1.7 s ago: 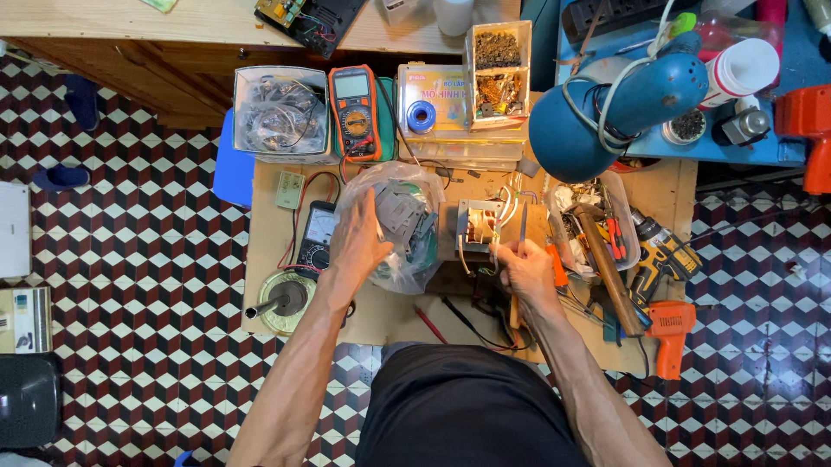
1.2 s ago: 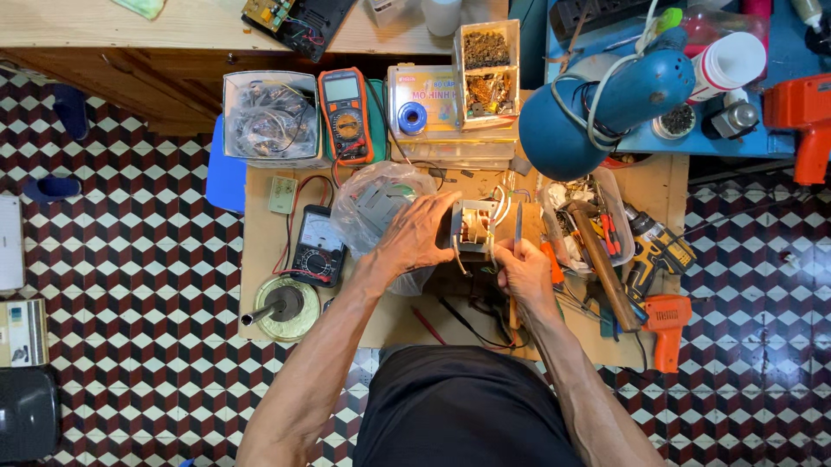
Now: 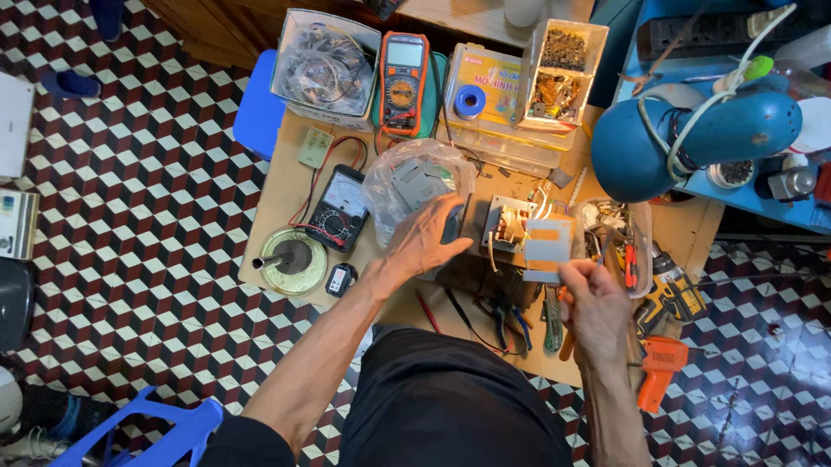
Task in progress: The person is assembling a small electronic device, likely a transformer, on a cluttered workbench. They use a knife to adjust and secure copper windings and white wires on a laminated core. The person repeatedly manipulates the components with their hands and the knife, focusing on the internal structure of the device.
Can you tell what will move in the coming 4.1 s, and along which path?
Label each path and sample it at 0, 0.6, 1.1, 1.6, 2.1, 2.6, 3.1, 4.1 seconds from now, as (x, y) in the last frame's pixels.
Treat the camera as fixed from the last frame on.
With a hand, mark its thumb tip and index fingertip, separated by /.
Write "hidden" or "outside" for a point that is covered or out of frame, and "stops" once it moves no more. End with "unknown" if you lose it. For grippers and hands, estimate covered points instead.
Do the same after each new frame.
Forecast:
small transformer with copper windings and white wires: (506, 224) (506, 224) (518, 230) (520, 228) (530, 221) (516, 235) stops
knife with wooden handle: (579, 253) (589, 259) (556, 247) (583, 250) (496, 218) (560, 276) (541, 282) (522, 279)
grey E-shaped lamination plate: (547, 250) (454, 230) hidden hidden hidden hidden hidden hidden
grey E-shaped lamination plate: hidden hidden hidden (555, 240) (436, 203) hidden hidden hidden
left hand: (464, 243)/(456, 200) (456, 252)/(455, 215) (492, 254)/(504, 194) (494, 252)/(504, 193) (436, 258)/(426, 233) (493, 262)/(503, 198) (495, 250)/(507, 195) (506, 255)/(500, 200)
right hand: (564, 265)/(563, 266) (562, 259)/(553, 269) (537, 244)/(534, 251) (560, 249)/(565, 269) (479, 223)/(490, 235) (562, 280)/(546, 291) (544, 285)/(537, 292) (525, 285)/(514, 294)

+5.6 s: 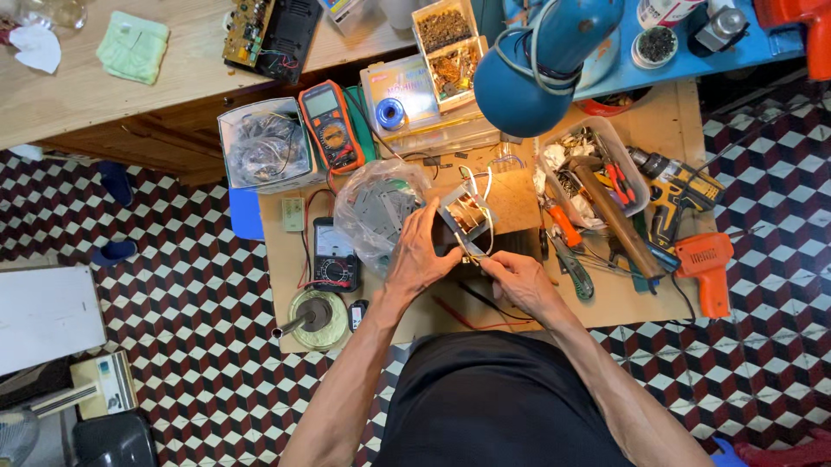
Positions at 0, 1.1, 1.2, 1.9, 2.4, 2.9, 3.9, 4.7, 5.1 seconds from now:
knife with wooden handle: (479, 258) (484, 270) (487, 273) (550, 266) (521, 229) (491, 265) (499, 261) (505, 236) (497, 245)
left hand: (459, 249)/(433, 198) (464, 248)/(431, 204) (459, 248)/(430, 204) (390, 238)/(348, 208) (463, 257)/(432, 204) (464, 253)/(431, 210) (473, 252)/(426, 216) (477, 242)/(423, 221) (471, 244)/(424, 223)
right hand: (487, 263)/(487, 277) (488, 279)/(491, 293) (492, 280)/(495, 295) (553, 275)/(557, 290) (531, 236)/(518, 240) (501, 278)/(500, 272) (510, 266)/(499, 273) (513, 239)/(507, 249) (509, 249)/(501, 252)

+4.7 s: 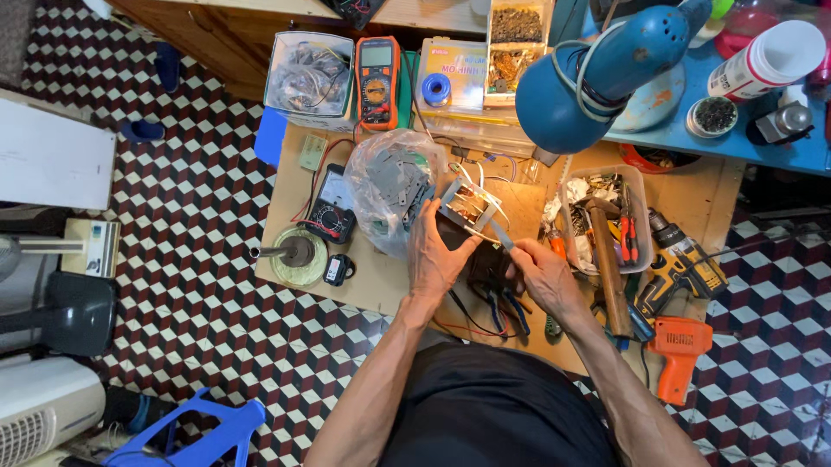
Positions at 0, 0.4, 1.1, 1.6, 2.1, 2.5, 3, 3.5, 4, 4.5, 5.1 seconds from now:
knife with wooden handle: (508, 244) (497, 250) (527, 230) (503, 211) (504, 209) (499, 206) (497, 216) (492, 219) (490, 217) (493, 216) (516, 210)
left hand: (478, 239)/(434, 199) (471, 238)/(434, 201) (481, 239)/(435, 196) (480, 236)/(438, 192) (479, 235)/(438, 194) (478, 235)/(438, 191) (472, 236)/(442, 185) (462, 241)/(451, 180) (461, 239)/(453, 177) (460, 241)/(453, 179) (460, 241)/(446, 177)
right hand: (514, 249)/(506, 257) (506, 257)/(499, 259) (533, 236)/(523, 230) (507, 216)/(497, 207) (509, 215)/(497, 206) (503, 214)/(492, 203) (502, 222)/(492, 212) (502, 224)/(488, 214) (500, 224)/(490, 213) (502, 225)/(496, 211) (502, 210)/(497, 223)

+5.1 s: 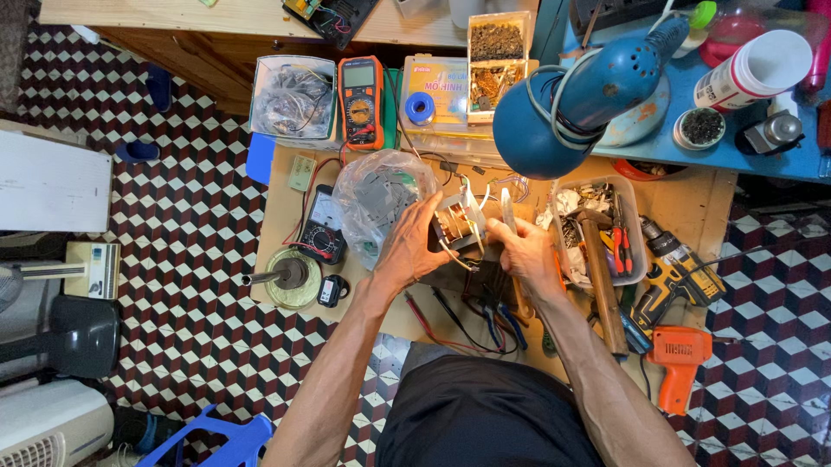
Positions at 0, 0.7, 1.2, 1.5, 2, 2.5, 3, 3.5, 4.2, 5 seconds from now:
knife with wooden handle: (509, 223) (474, 264) (514, 230) (510, 231) (513, 231) (516, 230) (516, 230) (515, 234) (485, 270) (484, 265)
narrow grey lamination strip: hidden (419, 249) (396, 216) (378, 203) stops
left hand: (452, 256)/(436, 192) (437, 267)/(446, 261) (402, 233)/(392, 205) (453, 263)/(427, 207) (455, 260)/(431, 208) (448, 259)/(422, 208) (406, 234)/(372, 183) (452, 257)/(433, 207) stops
right hand: (494, 224)/(490, 236) (454, 272)/(456, 285) (507, 241)/(494, 246) (488, 229)/(487, 230) (488, 234)/(488, 234) (489, 236)/(489, 237) (491, 239)/(493, 237) (489, 239)/(492, 238) (494, 285)/(495, 267) (485, 279)/(487, 266)

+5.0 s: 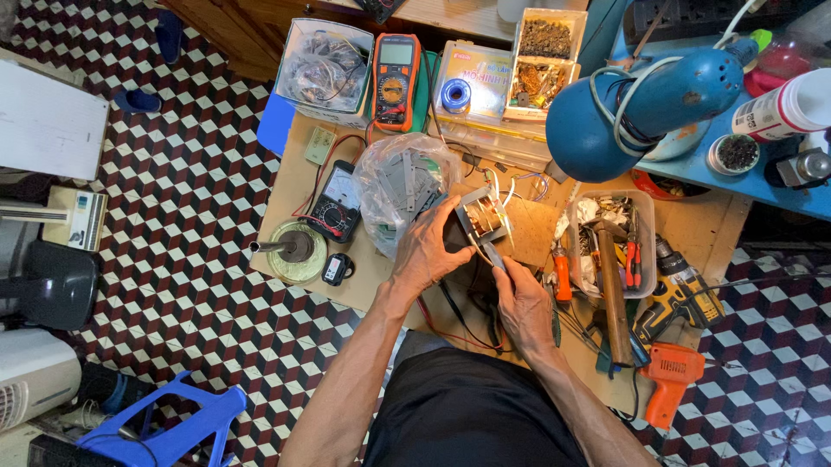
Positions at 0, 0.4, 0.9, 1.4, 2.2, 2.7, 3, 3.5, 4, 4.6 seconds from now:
small transformer with copper windings and white wires: (479, 217) (480, 216) (476, 218) (481, 215) (481, 215) (470, 228) (476, 219) (487, 205) (493, 198) (492, 194)
knife with wooden handle: (497, 261) (498, 258) (512, 270) (543, 206) (553, 193) (513, 202) (531, 193) (557, 179) (547, 180) (549, 171)
grey E-shaped lamination plate: hidden hidden hidden hidden (508, 198) (463, 213) (408, 173) stops
left hand: (471, 251)/(455, 197) (471, 250)/(454, 198) (470, 251)/(452, 198) (475, 247)/(449, 189) (479, 250)/(455, 192) (483, 244)/(452, 192) (480, 239)/(451, 190) (486, 233)/(458, 180) (495, 229)/(458, 186) (494, 231)/(457, 175)
right hand: (497, 274)/(499, 262) (498, 267)/(490, 264) (510, 286)/(507, 296) (516, 210)/(510, 213) (534, 208)/(532, 213) (489, 223)/(490, 227) (422, 179)/(425, 184) (539, 194)/(530, 196) (523, 191)/(519, 190) (527, 188)/(519, 188)

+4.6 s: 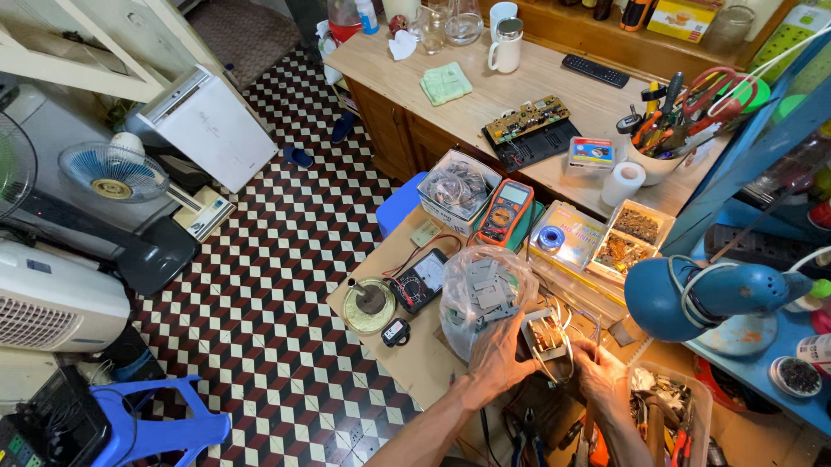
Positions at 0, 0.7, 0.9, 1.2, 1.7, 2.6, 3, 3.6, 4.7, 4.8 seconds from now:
small transformer with copper windings and white wires: (545, 335) (546, 336) (544, 334) (541, 332) (554, 336) (572, 369) (574, 368) (577, 368) hidden hidden
knife with wooden handle: (597, 341) (596, 348) (592, 346) (603, 343) (628, 354) (621, 399) (648, 401) (627, 374) (579, 315) (569, 313)
narrow grey lamination strip: hidden hidden hidden (573, 331) (598, 340) (598, 371) (622, 372) (596, 349) (554, 309) (544, 305)
left hand: (541, 363)/(527, 304) (540, 365)/(520, 312) (542, 364)/(524, 302) (541, 363)/(526, 302) (551, 364)/(529, 312) (574, 375)/(558, 317) unknown
right hand: (574, 346)/(566, 344) (576, 346)/(574, 346) (576, 345)/(574, 345) (585, 346)/(578, 353) (605, 358)/(598, 366) (612, 393)/(610, 402) (635, 387)/(636, 402) (613, 373)/(621, 385) (572, 331)/(575, 340) (560, 324)/(560, 333)

